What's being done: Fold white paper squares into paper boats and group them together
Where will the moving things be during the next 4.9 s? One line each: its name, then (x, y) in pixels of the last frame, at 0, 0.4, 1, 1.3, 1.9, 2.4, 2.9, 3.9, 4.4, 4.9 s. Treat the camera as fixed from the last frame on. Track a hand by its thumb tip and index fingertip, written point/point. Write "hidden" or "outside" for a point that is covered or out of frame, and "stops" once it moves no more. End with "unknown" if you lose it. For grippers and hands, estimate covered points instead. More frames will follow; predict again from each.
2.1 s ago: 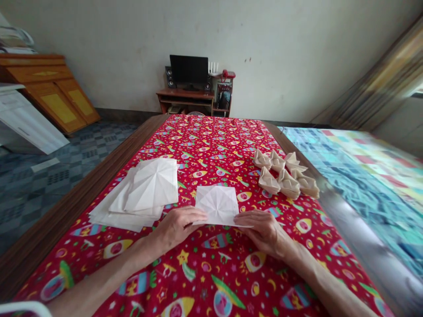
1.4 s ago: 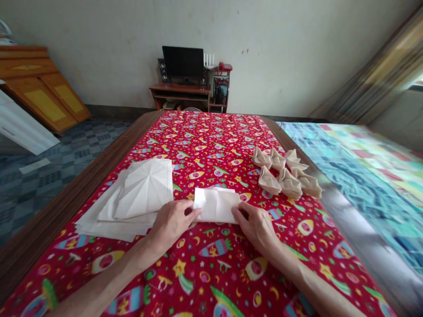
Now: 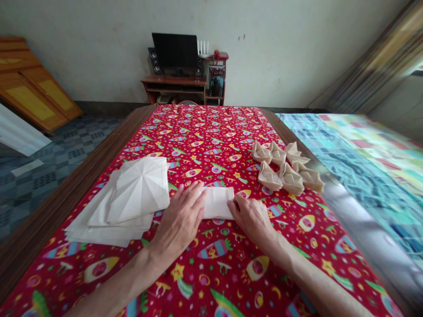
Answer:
white paper square: (215, 203) (211, 202) (212, 202) (211, 202) (212, 203) (212, 204) (212, 201) (211, 198) (219, 195) (213, 208)
left hand: (204, 208)/(211, 191) (222, 235)/(229, 211) (221, 234)/(226, 212) (222, 235)/(227, 213) (204, 236)/(213, 215) (187, 236)/(196, 219) (206, 222)/(209, 203) (195, 204)/(204, 190) (203, 203)/(203, 184) (198, 202)/(198, 182)
right hand: (232, 201)/(237, 207) (232, 201)/(236, 208) (232, 201)/(236, 208) (232, 207)/(228, 189) (232, 246)/(225, 215) (237, 233)/(227, 217) (214, 222)/(210, 218) (220, 214)/(213, 212) (234, 190)/(229, 198) (229, 201)/(232, 211)

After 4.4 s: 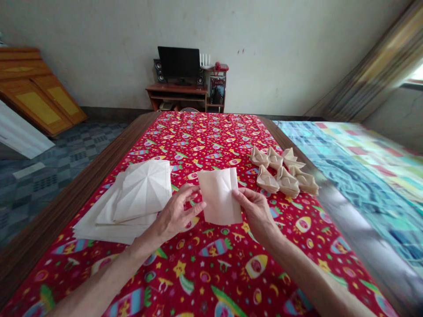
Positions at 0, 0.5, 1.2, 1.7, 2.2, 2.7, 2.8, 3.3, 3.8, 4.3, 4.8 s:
white paper square: (220, 195) (214, 209) (217, 209) (216, 208) (216, 204) (216, 199) stops
left hand: (205, 203)/(205, 186) (199, 203)/(199, 184) (217, 238)/(218, 213) (213, 221)/(215, 206) (205, 216)/(212, 211) (204, 199)/(203, 183) (204, 198)/(202, 180) (208, 197)/(210, 190) (221, 220)/(228, 204) (222, 221)/(229, 205) (218, 223)/(226, 206)
right hand: (234, 191)/(229, 199) (229, 203)/(232, 212) (239, 209)/(231, 209) (236, 218)/(224, 210) (234, 217)/(226, 217) (231, 200)/(232, 207) (231, 200)/(234, 207) (231, 198)/(233, 204) (231, 198)/(234, 206) (231, 198)/(233, 204) (223, 233)/(220, 207)

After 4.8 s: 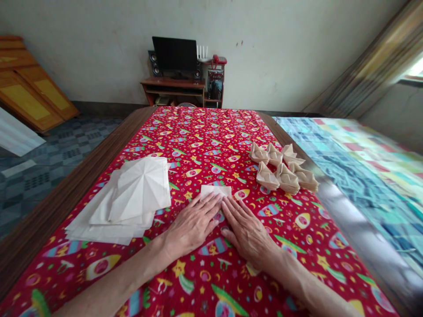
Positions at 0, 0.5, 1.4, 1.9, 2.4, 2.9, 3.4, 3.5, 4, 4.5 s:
white paper square: (216, 195) (216, 197) (225, 181) (216, 202) stops
left hand: (217, 221)/(225, 203) (199, 221)/(209, 206) (190, 205)/(201, 186) (208, 226)/(212, 225) (206, 214)/(203, 220) (206, 215)/(200, 222) (204, 213)/(205, 209) (205, 213)/(211, 198) (201, 225)/(221, 214) (184, 233)/(209, 218)
right hand: (223, 231)/(220, 204) (233, 225)/(226, 207) (242, 191)/(242, 194) (225, 222)/(223, 225) (232, 229)/(223, 222) (233, 229)/(221, 216) (231, 228)/(222, 216) (230, 227)/(222, 217) (230, 227)/(224, 220) (231, 228)/(225, 219)

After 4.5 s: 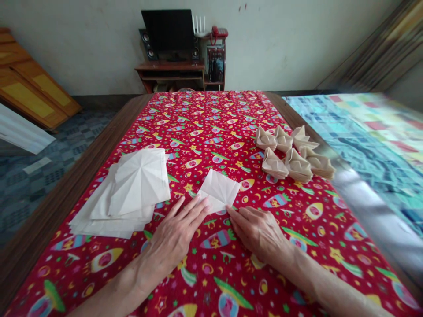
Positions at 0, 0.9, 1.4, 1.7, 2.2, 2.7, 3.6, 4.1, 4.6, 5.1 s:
white paper square: (218, 191) (218, 191) (224, 199) (221, 198) (217, 194) (216, 192) (215, 191) (220, 194) stops
left hand: (185, 226)/(211, 210) (206, 220)/(220, 210) (201, 195)/(215, 191) (196, 212)/(215, 202) (197, 218)/(214, 205) (198, 219)/(217, 207) (202, 225)/(217, 208) (195, 226)/(216, 210) (202, 214)/(213, 216) (214, 197)/(221, 176)
right hand: (234, 220)/(228, 210) (245, 192)/(234, 183) (236, 222)/(231, 220) (231, 226)/(223, 222) (225, 199)/(231, 206) (223, 197)/(230, 202) (223, 216)/(212, 208) (240, 230)/(227, 214) (238, 215)/(235, 214) (237, 204)/(241, 193)

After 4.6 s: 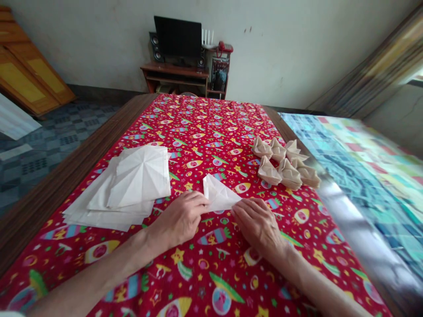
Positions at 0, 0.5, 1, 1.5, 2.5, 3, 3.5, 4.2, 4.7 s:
left hand: (201, 211)/(211, 215) (212, 197)/(220, 178) (212, 191)/(222, 176) (212, 189)/(212, 187) (199, 197)/(208, 194) (226, 220)/(234, 198) (202, 212)/(215, 198) (211, 194)/(212, 179) (210, 190)/(219, 183)
right hand: (235, 214)/(231, 214) (234, 205)/(238, 195) (233, 202)/(235, 200) (232, 191)/(236, 193) (240, 200)/(232, 198) (232, 218)/(227, 197) (243, 216)/(236, 198) (233, 197)/(237, 179) (238, 191)/(239, 192)

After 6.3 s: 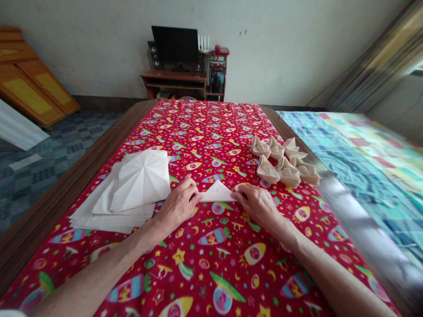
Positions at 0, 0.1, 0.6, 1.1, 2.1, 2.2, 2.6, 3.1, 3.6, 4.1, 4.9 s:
white paper square: (217, 193) (217, 193) (216, 193) (219, 192) (218, 192) (218, 193) (217, 193) (217, 191) (218, 190) (217, 183) (218, 185)
left hand: (201, 193)/(198, 199) (201, 193)/(197, 200) (200, 193)/(204, 175) (207, 210)/(223, 200) (203, 214)/(220, 201) (197, 214)/(215, 201) (186, 212)/(201, 202) (210, 200)/(217, 191) (212, 193)/(216, 191) (216, 188)/(204, 160) (214, 191)/(221, 172)
right hand: (234, 193)/(241, 200) (234, 193)/(241, 200) (234, 194)/(241, 200) (234, 194)/(242, 201) (236, 217)/(225, 205) (244, 215)/(231, 203) (244, 214)/(232, 204) (225, 202)/(224, 203) (227, 200)/(219, 194) (230, 189)/(227, 191) (225, 192)/(225, 200)

